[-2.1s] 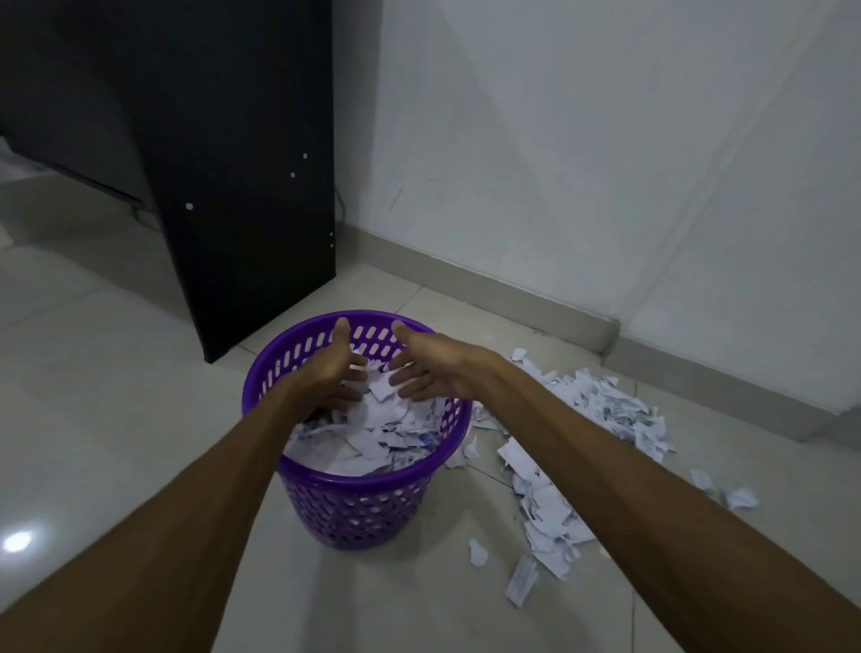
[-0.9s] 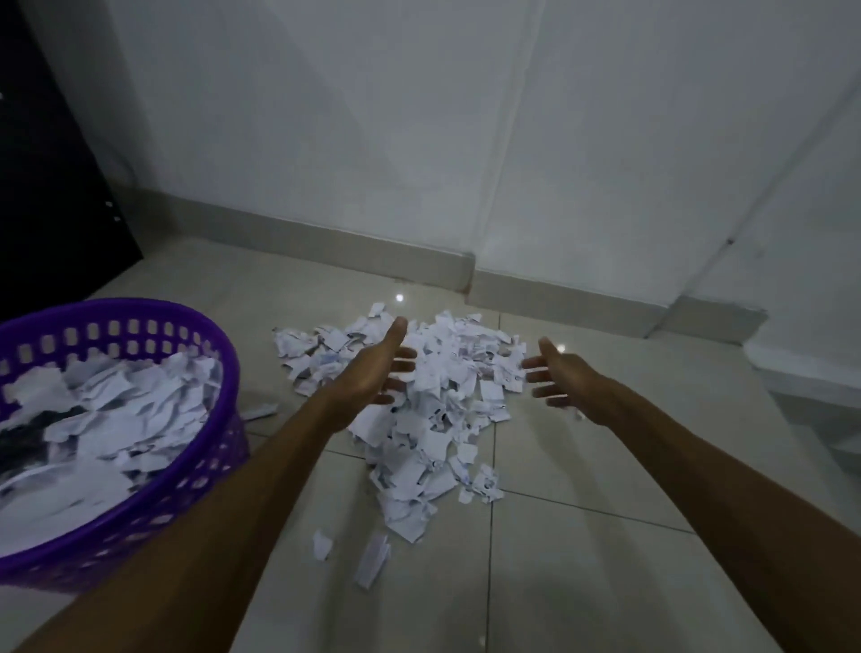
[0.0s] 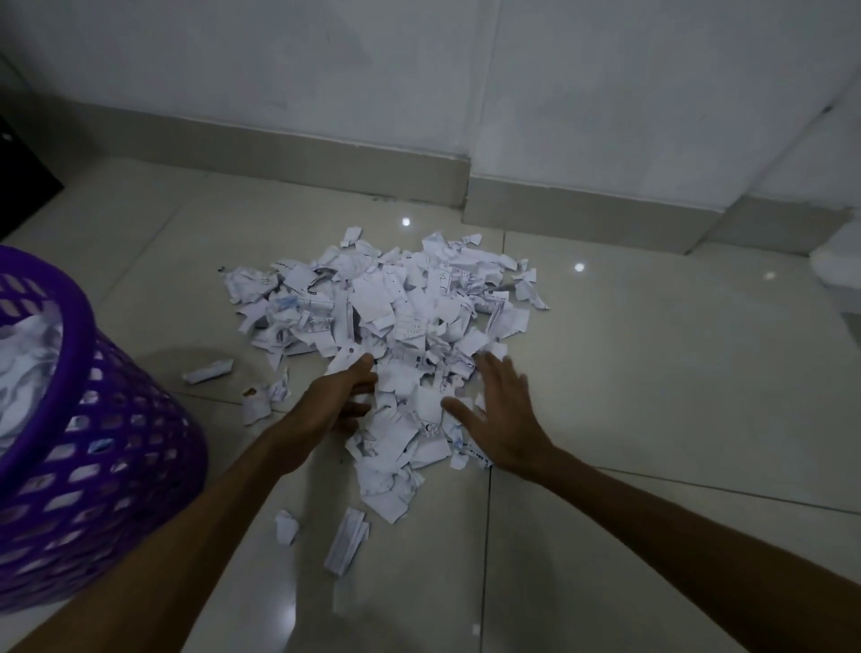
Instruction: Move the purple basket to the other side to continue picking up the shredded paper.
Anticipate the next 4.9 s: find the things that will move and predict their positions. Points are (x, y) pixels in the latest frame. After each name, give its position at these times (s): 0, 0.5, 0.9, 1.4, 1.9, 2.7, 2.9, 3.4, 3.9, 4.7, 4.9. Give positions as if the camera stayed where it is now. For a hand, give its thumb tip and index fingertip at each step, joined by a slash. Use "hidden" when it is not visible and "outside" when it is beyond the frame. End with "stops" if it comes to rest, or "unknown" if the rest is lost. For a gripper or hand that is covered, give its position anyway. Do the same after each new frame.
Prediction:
handful of torn white paper: (414, 397) (394, 391) (400, 379) (352, 293) outside outside outside outside hidden hidden hidden
handful of torn white paper: hidden (391, 494) (391, 494) (391, 494) (391, 494) (391, 494) (391, 494) (391, 494) (397, 486) (351, 506) (347, 515)
left hand: (370, 353)/(383, 372) (380, 357)/(405, 383) (364, 345)/(388, 382) (328, 307)/(341, 310) outside outside outside (292, 450)/(300, 393) (334, 565)/(308, 489) (349, 524)/(322, 479) (336, 518)/(328, 500)
right hand: (446, 398)/(476, 350) (381, 437)/(399, 367) (395, 383)/(398, 362) (345, 319)/(350, 280) outside outside outside (333, 416)/(353, 393) (395, 509)/(461, 418) (339, 522)/(351, 473) (363, 512)/(346, 498)

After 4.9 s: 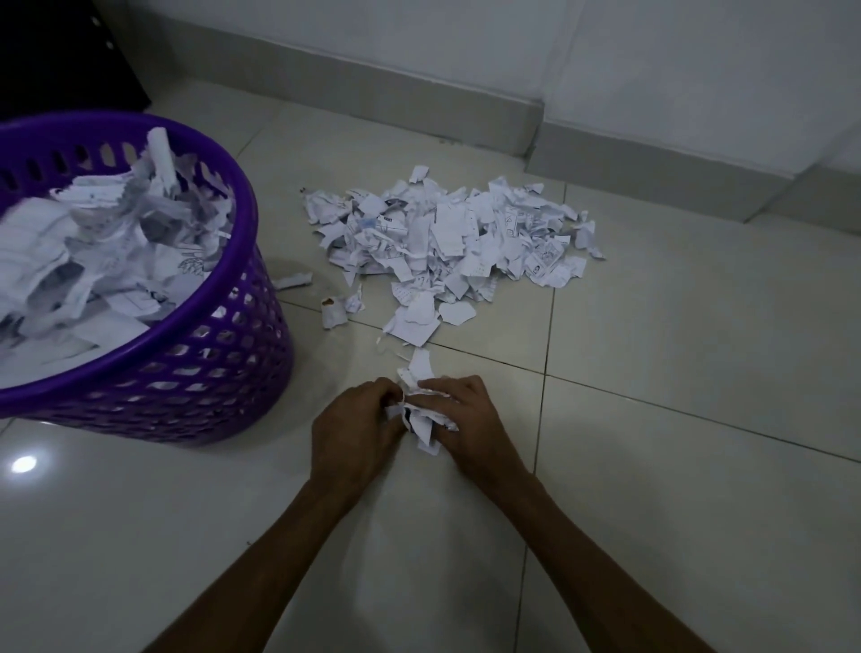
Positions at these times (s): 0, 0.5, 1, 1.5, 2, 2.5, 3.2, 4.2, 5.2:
handful of torn white paper: (420, 409) (410, 386) (362, 217) outside outside outside hidden hidden hidden
handful of torn white paper: hidden hidden hidden hidden hidden (421, 427) (413, 398) (401, 406) (392, 395)
left hand: (408, 411)/(401, 397) (394, 378)/(391, 370) (339, 208)/(343, 199) outside/(9, 174) (7, 197)/outside (326, 243)/(320, 172) (405, 419)/(390, 369) (355, 374)/(362, 342) (379, 407)/(381, 371)
right hand: (431, 410)/(418, 396) (428, 388)/(414, 384) (397, 220)/(384, 196) (72, 180)/(104, 193) (38, 274)/(110, 118) (388, 306)/(410, 263) (472, 398)/(455, 382) (429, 351)/(430, 323) (363, 435)/(398, 341)

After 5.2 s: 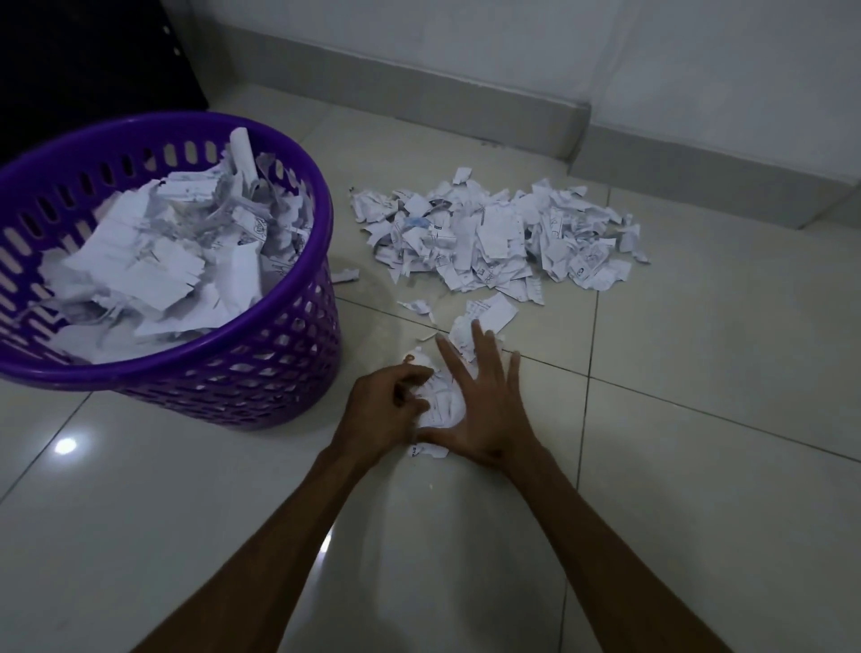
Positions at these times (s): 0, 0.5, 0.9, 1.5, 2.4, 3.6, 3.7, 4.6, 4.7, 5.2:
handful of torn white paper: (437, 390) (427, 391) (485, 323) (319, 80) (183, 230) hidden hidden hidden hidden hidden
handful of torn white paper: hidden hidden hidden hidden hidden hidden hidden (480, 232) (480, 233) (517, 237)
left hand: (425, 402)/(427, 367) (423, 397)/(417, 365) (468, 330)/(462, 282) (148, 55)/outside (62, 172)/(46, 126) (112, 55)/(107, 39) outside (471, 225)/(437, 213) (474, 242)/(447, 219) (495, 228)/(484, 208)
right hand: (410, 429)/(444, 337) (428, 400)/(419, 388) (467, 313)/(472, 309) (281, 66)/(305, 53) (176, 232)/(185, 182) (207, 194)/(222, 134) (257, 165)/(269, 123) (486, 221)/(519, 194) (474, 235)/(504, 208) (529, 236)/(545, 212)

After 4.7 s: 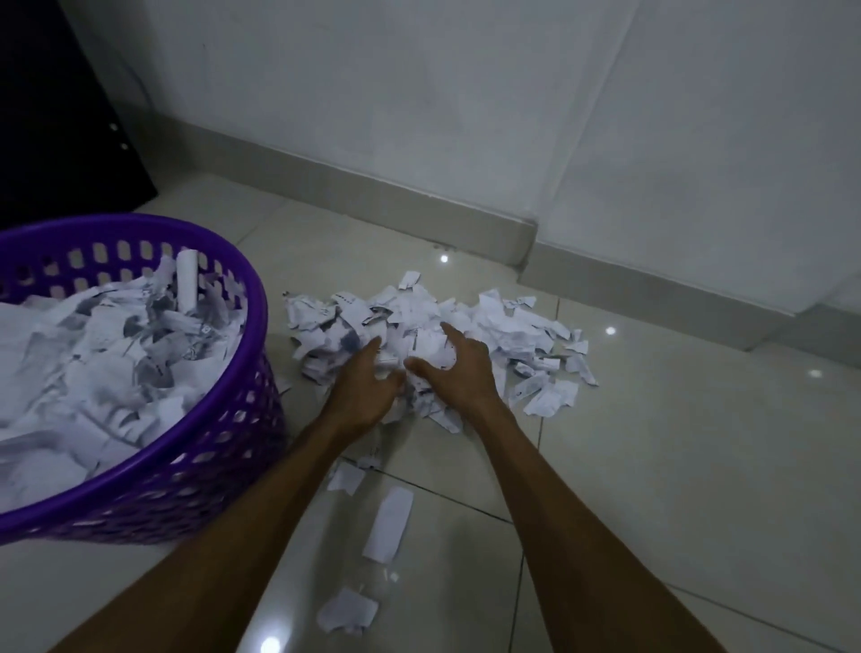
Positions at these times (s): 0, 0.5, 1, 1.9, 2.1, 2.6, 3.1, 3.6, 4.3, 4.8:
handful of torn white paper: (414, 353) (448, 367) (482, 279) (71, 232) (45, 289) (1, 363) hidden hidden hidden hidden
left hand: (403, 367)/(379, 337) (420, 362)/(413, 335) (440, 316)/(424, 260) (2, 264)/(25, 237) outside outside outside outside (283, 223)/(277, 170) (426, 369)/(419, 347)
right hand: (405, 359)/(442, 325) (459, 370)/(479, 341) (478, 274)/(510, 221) (40, 205)/(132, 163) (29, 233)/(119, 190) (10, 272)/(32, 253) (1, 356)/(98, 370) outside/(85, 348) (387, 272)/(389, 279) (468, 412)/(491, 379)

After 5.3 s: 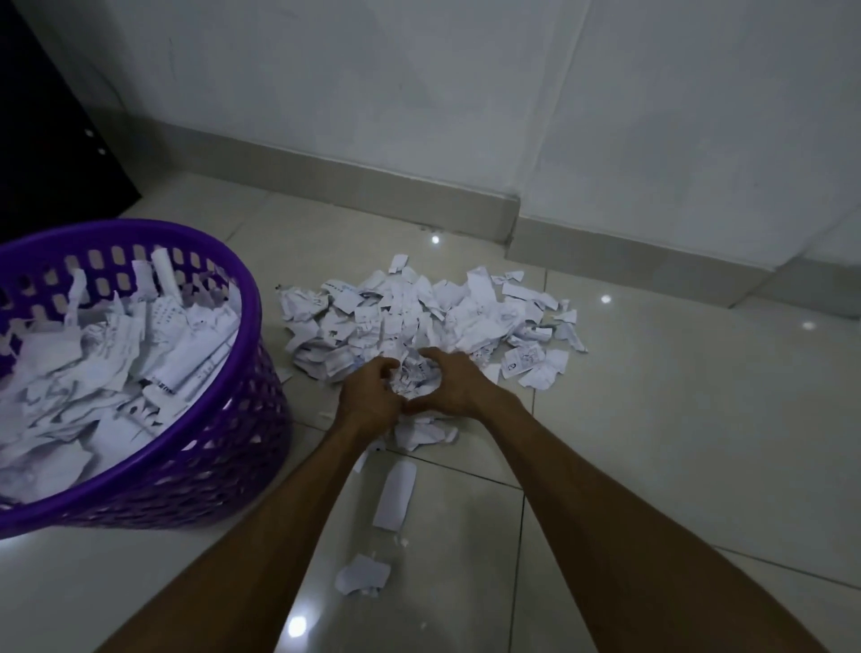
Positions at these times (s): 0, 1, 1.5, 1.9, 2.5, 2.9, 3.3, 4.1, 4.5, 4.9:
handful of torn white paper: (414, 376) (406, 274) (84, 203) outside (34, 377) (34, 377) (34, 377) hidden hidden hidden
handful of torn white paper: hidden hidden hidden hidden hidden hidden (388, 401) (392, 386) (411, 411) (410, 421)
left hand: (404, 401)/(394, 365) (394, 297)/(386, 260) (87, 238)/(65, 195) outside (62, 263)/(79, 237) (230, 244)/(250, 221) (398, 325)/(404, 308) (367, 376)/(338, 334) (391, 383)/(373, 350) (416, 434)/(413, 384)
right hand: (400, 409)/(418, 350) (404, 290)/(422, 293) (104, 226)/(150, 219) outside/(44, 265) (164, 272)/(183, 259) (288, 280)/(291, 282) (406, 388)/(417, 376) (410, 457)/(423, 357) (407, 460)/(429, 385) (397, 483)/(407, 363)

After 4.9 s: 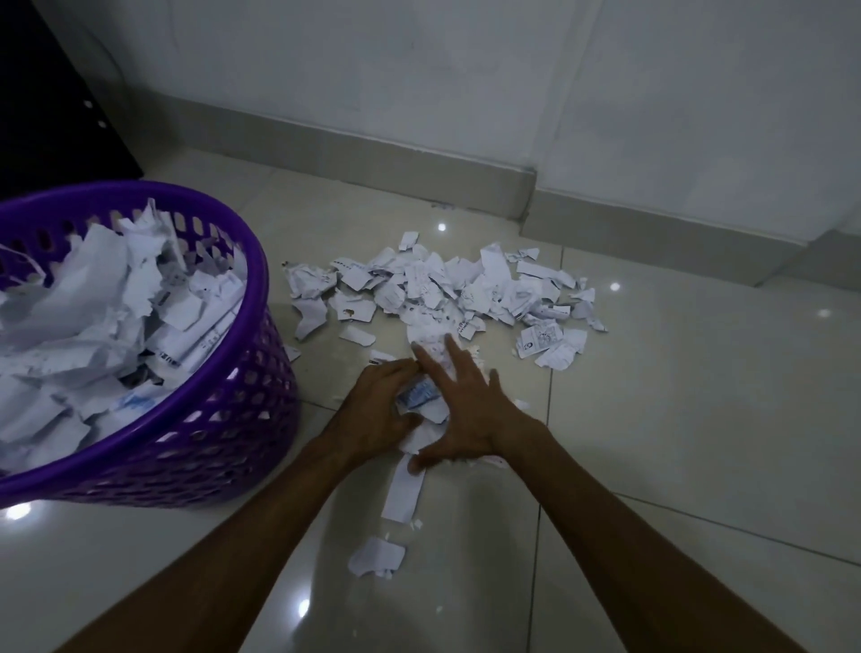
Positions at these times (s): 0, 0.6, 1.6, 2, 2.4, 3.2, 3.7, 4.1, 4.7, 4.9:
handful of torn white paper: (422, 401) (414, 403) (425, 388) (461, 276) (260, 141) (12, 291) hidden hidden hidden hidden
left hand: (429, 415)/(425, 363) (402, 409)/(403, 374) (414, 399)/(415, 370) (439, 291)/(434, 256) (218, 160)/(220, 113) outside (23, 360)/(44, 316) (26, 350)/(51, 310) (264, 255)/(256, 182) (444, 390)/(435, 300)
right hand: (410, 464)/(419, 342) (411, 432)/(416, 371) (421, 407)/(434, 410) (446, 316)/(461, 302) (258, 214)/(281, 189) outside/(34, 184) (63, 327)/(127, 350) (49, 407)/(95, 375) (327, 253)/(325, 254) (422, 404)/(444, 356)

